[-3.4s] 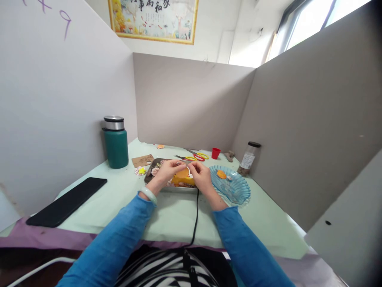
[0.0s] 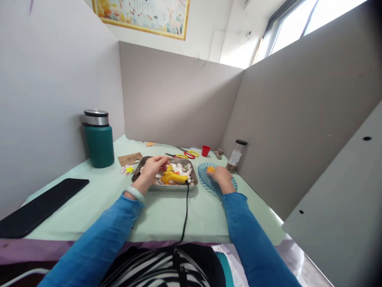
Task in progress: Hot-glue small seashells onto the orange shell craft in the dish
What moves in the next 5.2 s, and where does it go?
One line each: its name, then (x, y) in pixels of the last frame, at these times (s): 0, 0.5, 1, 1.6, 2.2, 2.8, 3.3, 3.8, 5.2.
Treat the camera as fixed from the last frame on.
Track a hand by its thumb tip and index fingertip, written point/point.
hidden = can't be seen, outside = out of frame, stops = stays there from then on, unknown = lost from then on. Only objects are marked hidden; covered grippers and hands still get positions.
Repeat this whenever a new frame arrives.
yellow hot glue gun: (173, 175) (173, 175) (173, 175) (175, 170) (189, 153) (178, 166) (176, 172) stops
pale orange shell with red tip: hidden hidden hidden (161, 163) (161, 163) (163, 162) (174, 160) (180, 162) (169, 161)
left hand: (171, 158)/(170, 160) (171, 159)/(169, 161) (169, 156)/(167, 159) (153, 152)/(154, 157) (157, 165)/(158, 163) (162, 166)/(159, 164) (172, 159)/(169, 156) (148, 168)/(150, 168) (171, 161)/(170, 162)

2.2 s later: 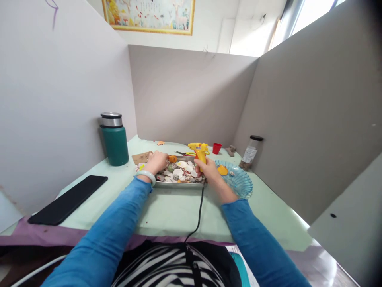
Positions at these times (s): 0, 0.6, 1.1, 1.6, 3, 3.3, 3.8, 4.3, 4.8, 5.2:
yellow hot glue gun: (199, 150) (188, 164) (186, 170) (186, 170) (189, 170) (190, 165) (201, 152) stops
pale orange shell with red tip: (173, 159) (173, 160) (184, 158) (190, 160) (179, 159) (174, 156) (175, 160) stops
left hand: (167, 163)/(168, 161) (172, 164)/(170, 162) (182, 156)/(179, 154) (159, 166)/(161, 166) (181, 159)/(180, 160) (176, 159)/(176, 158) (177, 160)/(175, 159) (179, 160)/(178, 160) stops
right hand: (194, 158)/(196, 161) (190, 171)/(195, 164) (187, 163)/(188, 154) (195, 162)/(192, 161) (189, 174)/(193, 168) (194, 167)/(194, 164) (194, 159)/(195, 163) (194, 158)/(197, 167) stops

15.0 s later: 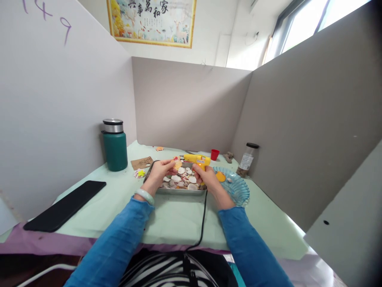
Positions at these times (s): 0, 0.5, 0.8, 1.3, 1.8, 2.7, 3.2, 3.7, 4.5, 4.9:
yellow hot glue gun: (199, 160) (198, 161) (198, 161) (199, 161) (198, 161) (197, 161) (200, 160) (188, 177) (185, 183) (185, 183)
pale orange shell with red tip: (177, 164) (177, 164) (177, 164) (177, 164) (178, 165) (179, 166) (174, 162) (178, 163) (183, 168) (183, 170)
left hand: (179, 162)/(178, 163) (180, 162)/(179, 163) (179, 162)/(179, 162) (179, 162)/(179, 163) (180, 163)/(179, 163) (180, 164)/(180, 164) (177, 161)/(176, 162) (179, 161)/(178, 161) (186, 167)/(184, 163) (186, 167)/(185, 166)
right hand: (193, 164)/(196, 172) (191, 165)/(196, 175) (192, 165)/(195, 173) (192, 165)/(196, 173) (192, 165)/(196, 173) (191, 166)/(195, 175) (192, 164)/(196, 173) (183, 184)/(187, 179) (189, 168)/(191, 171) (190, 166)/(193, 170)

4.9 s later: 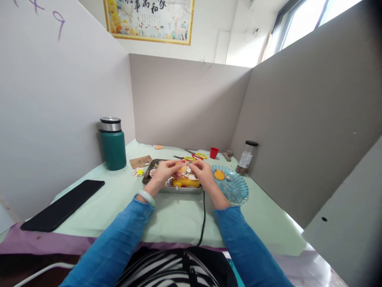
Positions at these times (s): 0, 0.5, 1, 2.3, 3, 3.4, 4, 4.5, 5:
pale orange shell with red tip: (183, 168) (183, 169) (182, 168) (181, 169) (181, 170) (180, 171) (180, 171) (180, 171) (168, 163)
left hand: (186, 166)/(184, 165) (187, 166)/(185, 164) (185, 163)/(183, 163) (185, 164)/(182, 165) (186, 164)/(186, 163) (185, 164)/(186, 165) (186, 165)/(186, 165) (185, 163)/(185, 164) (171, 155)/(170, 158)
right hand: (189, 164)/(192, 168) (189, 164)/(192, 168) (188, 165)/(191, 169) (188, 165)/(191, 169) (188, 164)/(189, 169) (188, 165)/(190, 171) (188, 165)/(190, 172) (188, 165)/(190, 171) (182, 180)/(185, 180)

